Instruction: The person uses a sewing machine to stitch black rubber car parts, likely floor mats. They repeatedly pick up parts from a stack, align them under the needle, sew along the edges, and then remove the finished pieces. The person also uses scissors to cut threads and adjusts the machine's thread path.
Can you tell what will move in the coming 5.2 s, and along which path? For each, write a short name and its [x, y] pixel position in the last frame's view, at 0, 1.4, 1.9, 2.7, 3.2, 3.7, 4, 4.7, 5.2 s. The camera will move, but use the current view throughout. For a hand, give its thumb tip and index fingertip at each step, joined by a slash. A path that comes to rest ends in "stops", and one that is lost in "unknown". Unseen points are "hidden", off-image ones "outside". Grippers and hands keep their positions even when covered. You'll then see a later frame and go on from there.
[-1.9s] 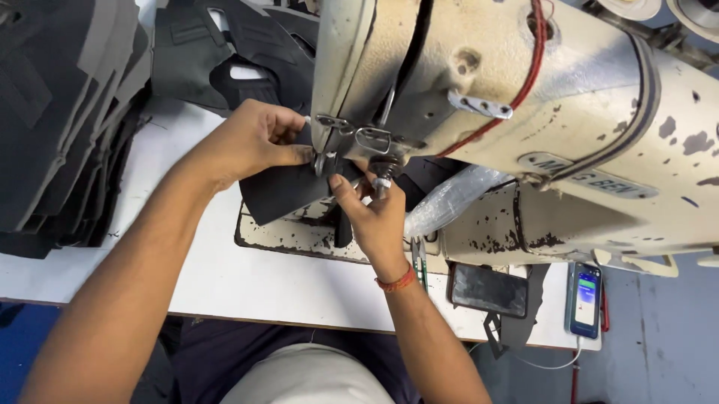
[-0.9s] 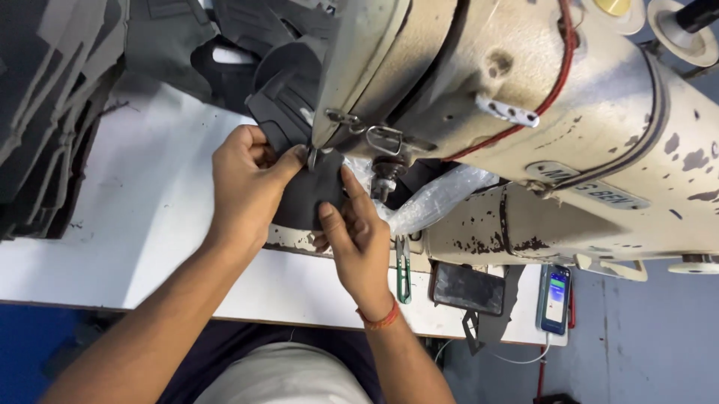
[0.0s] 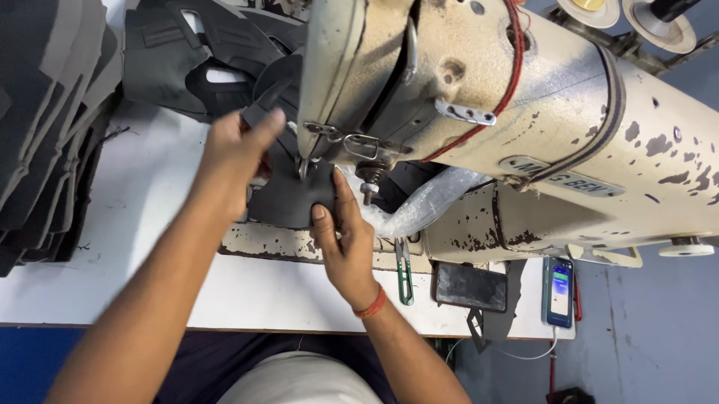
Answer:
black shoe-upper panel with grey edge: [285, 163] [276, 222] [273, 216] [277, 224] [265, 232] [264, 227] [262, 218] [245, 205] [219, 188]
left hand: [280, 118]/[278, 131] [249, 224]/[230, 204] [249, 218]/[232, 202] [254, 221]/[242, 199] [298, 186]/[297, 187] [290, 175]/[277, 161] [288, 176]/[278, 163] [291, 148]/[280, 119] [310, 201]/[309, 204]
right hand: [316, 207]/[337, 169] [407, 358]/[418, 340] unknown

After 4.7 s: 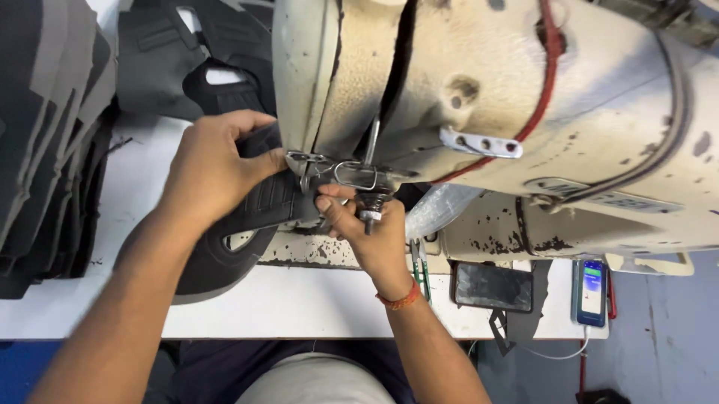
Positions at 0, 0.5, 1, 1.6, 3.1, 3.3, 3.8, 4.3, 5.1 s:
black shoe-upper panel with grey edge: [242, 219] [187, 221] [174, 159] [231, 120] [163, 105] [205, 166] [214, 158] stops
black shoe-upper panel with grey edge: [22, 101] [22, 101] [22, 101] [22, 101] [22, 101] [22, 101] [22, 101] outside [310, 261]
left hand: [289, 153]/[276, 120] [313, 214]/[313, 215] [299, 189]/[301, 195] [301, 174]/[306, 182] [176, 168]/[146, 135] [222, 200]/[207, 168] [252, 178]/[251, 166] [46, 157]/outside [293, 392]/[271, 348]
right hand: [323, 202]/[323, 191] [327, 205]/[329, 190] [329, 228]/[333, 203] [370, 233]/[329, 194] [419, 245]/[418, 231] [383, 175]/[390, 159] [314, 307]/[319, 301] [313, 307]/[315, 300] [308, 385]/[301, 340]

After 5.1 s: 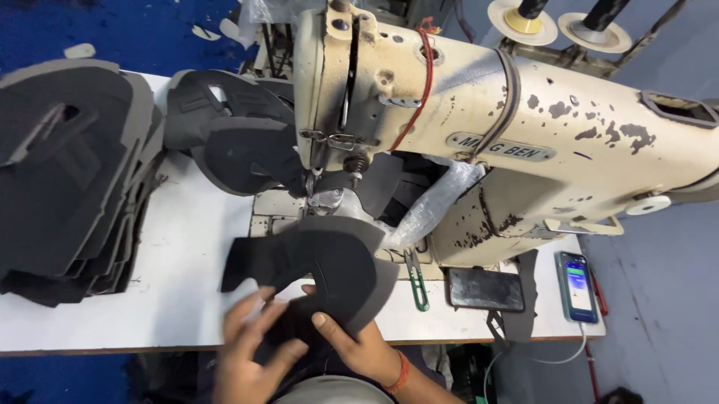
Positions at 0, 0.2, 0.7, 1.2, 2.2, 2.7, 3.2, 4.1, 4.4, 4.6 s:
black shoe-upper panel with grey edge: [315, 281] [289, 310] [283, 322] [336, 286] [359, 326] [357, 336] [358, 332] [351, 342] [352, 341] [389, 313]
left hand: [304, 354]/[286, 311] [253, 345]/[251, 335] [284, 353]/[282, 335] [317, 313]/[311, 301] [332, 309]/[328, 299] [322, 326]/[327, 315] [324, 330]/[329, 319] [327, 327]/[326, 317] [333, 331]/[333, 327] [343, 303]/[342, 299]
right hand: [316, 330]/[309, 298] [316, 334]/[307, 311] [384, 198]/[389, 185] [371, 293]/[369, 252] [353, 318]/[352, 297] [347, 325]/[350, 307] [344, 325]/[348, 309] [346, 323]/[347, 310] [349, 326]/[349, 313] [357, 298]/[359, 280]

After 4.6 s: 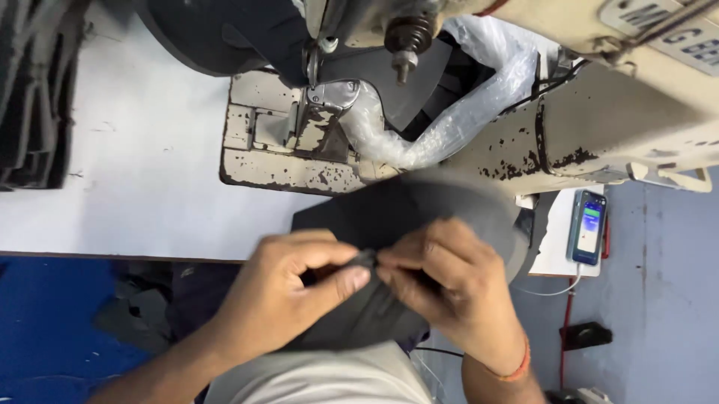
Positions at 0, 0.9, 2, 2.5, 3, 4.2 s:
black shoe-upper panel with grey edge: [393, 252] [285, 123] [293, 142] [308, 173] [319, 159] [306, 152]
left hand: [362, 278]/[359, 268] [315, 110]/[313, 106] [311, 122]/[309, 115] [305, 142]/[300, 139] [309, 131]/[306, 123] [305, 104]/[302, 105]
right hand: [380, 273]/[389, 253] [351, 141]/[341, 101] [418, 124]/[408, 106] [341, 78]/[325, 54] [357, 79]/[354, 56] [312, 163]/[338, 129]

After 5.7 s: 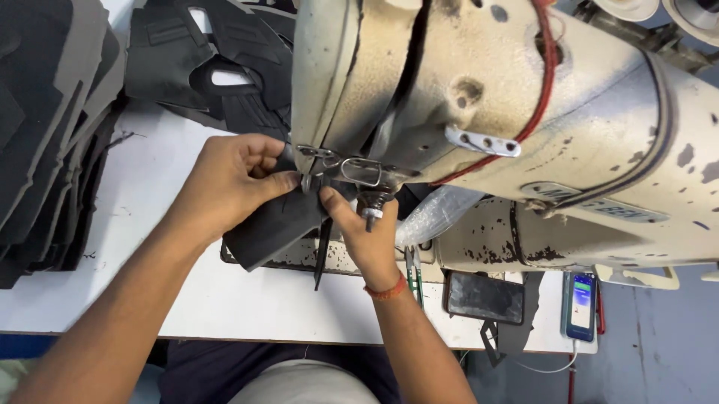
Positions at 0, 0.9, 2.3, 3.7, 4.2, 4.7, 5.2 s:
black shoe-upper panel with grey edge: [281, 213] [274, 200] [304, 188] [275, 244] [267, 249] [267, 252] [262, 261]
left hand: [295, 182]/[297, 162] [300, 183]/[311, 150] [306, 177]/[283, 164] [271, 235]/[255, 221] [298, 203]/[292, 206] [299, 205]/[295, 199] [292, 203]/[293, 201]
right hand: [326, 192]/[329, 185] [329, 186]/[335, 180] [320, 236]/[344, 193] [311, 248]/[316, 214] [312, 245]/[318, 210] [317, 241]/[322, 207] [316, 248]/[321, 214]

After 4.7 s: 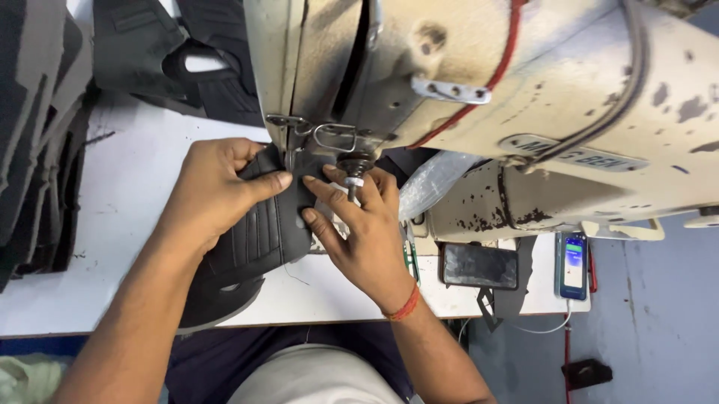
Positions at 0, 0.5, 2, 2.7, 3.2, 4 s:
black shoe-upper panel with grey edge: [256, 230] [252, 239] [232, 238] [197, 231] [179, 188] [192, 95]
left hand: [286, 181]/[282, 176] [278, 180]/[279, 178] [274, 162]/[264, 136] [303, 246]/[298, 236] [281, 195]/[281, 215] [282, 162]/[283, 178]
right hand: [306, 215]/[308, 180] [305, 222]/[307, 186] [301, 238]/[314, 181] [296, 226]/[318, 179] [312, 220]/[324, 178] [342, 222]/[317, 186]

